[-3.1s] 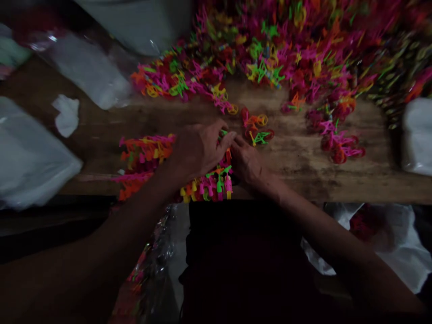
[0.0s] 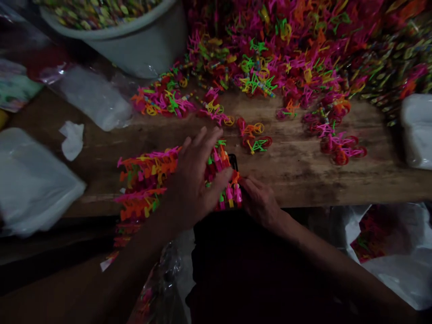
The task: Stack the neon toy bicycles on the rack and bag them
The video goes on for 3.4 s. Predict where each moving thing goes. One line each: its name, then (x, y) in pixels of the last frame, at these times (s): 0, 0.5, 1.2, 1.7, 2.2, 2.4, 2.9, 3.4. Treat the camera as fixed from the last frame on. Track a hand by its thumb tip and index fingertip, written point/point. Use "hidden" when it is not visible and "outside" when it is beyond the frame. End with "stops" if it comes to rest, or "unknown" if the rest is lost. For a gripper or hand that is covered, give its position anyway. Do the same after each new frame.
pink and orange toy bicycle: (236, 188) (233, 183) (230, 196) stops
pink toy bicycle with red wheels: hidden hidden hidden hidden (260, 164) (258, 166) (250, 150) (228, 162)
left hand: (229, 167)/(229, 129) (233, 166)/(227, 129) (246, 178)/(228, 134) (232, 172)/(227, 134) (238, 168)/(228, 131) (242, 158)/(228, 123) (227, 147)/(234, 146) (224, 147)/(230, 139)
right hand: (242, 191)/(234, 192) (239, 191)/(230, 190) (223, 100)/(222, 109) (201, 79)/(197, 75) (275, 167)/(271, 166) (273, 170)/(267, 167) (246, 158)/(241, 162) (232, 162)/(223, 158)

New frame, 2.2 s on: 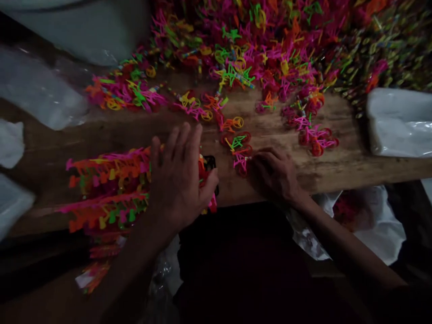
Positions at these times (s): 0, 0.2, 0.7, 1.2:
pink toy bicycle with red wheels: (241, 160) (240, 162) (228, 146) (207, 160)
left hand: (215, 166)/(202, 127) (218, 156)/(200, 119) (202, 144)/(211, 142) (199, 144)/(206, 135)
right hand: (255, 162)/(252, 162) (254, 165)/(248, 162) (224, 155)/(219, 160) (211, 160)/(201, 156)

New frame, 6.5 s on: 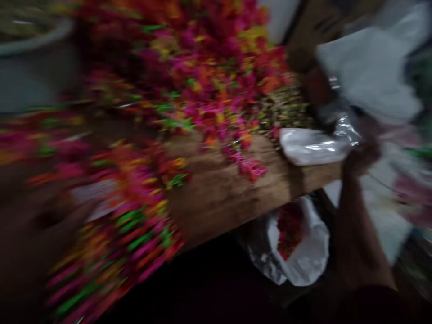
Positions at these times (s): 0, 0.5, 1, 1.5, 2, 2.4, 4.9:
clear plastic bag: hidden (398, 129) (171, 154) (81, 137) outside outside hidden

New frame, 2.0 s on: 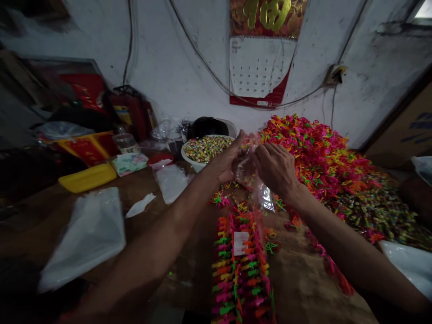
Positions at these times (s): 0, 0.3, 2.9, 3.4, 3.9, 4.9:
clear plastic bag: (255, 176) (249, 176) hidden (228, 185) (230, 193) (229, 216)
left hand: (254, 136)/(253, 152) (250, 144)/(244, 149) unknown
right hand: (254, 151)/(254, 157) (248, 146)/(258, 147) unknown

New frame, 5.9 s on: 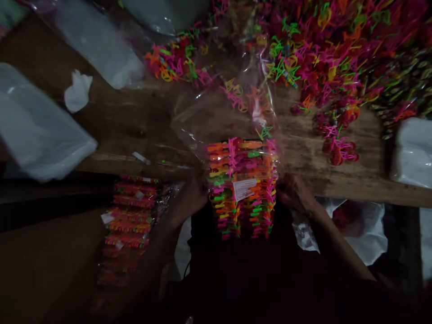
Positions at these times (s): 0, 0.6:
clear plastic bag: (229, 112) (228, 123)
left hand: (218, 184)/(220, 178) (205, 169)/(205, 167)
right hand: (272, 186)/(271, 194) (276, 160)/(274, 159)

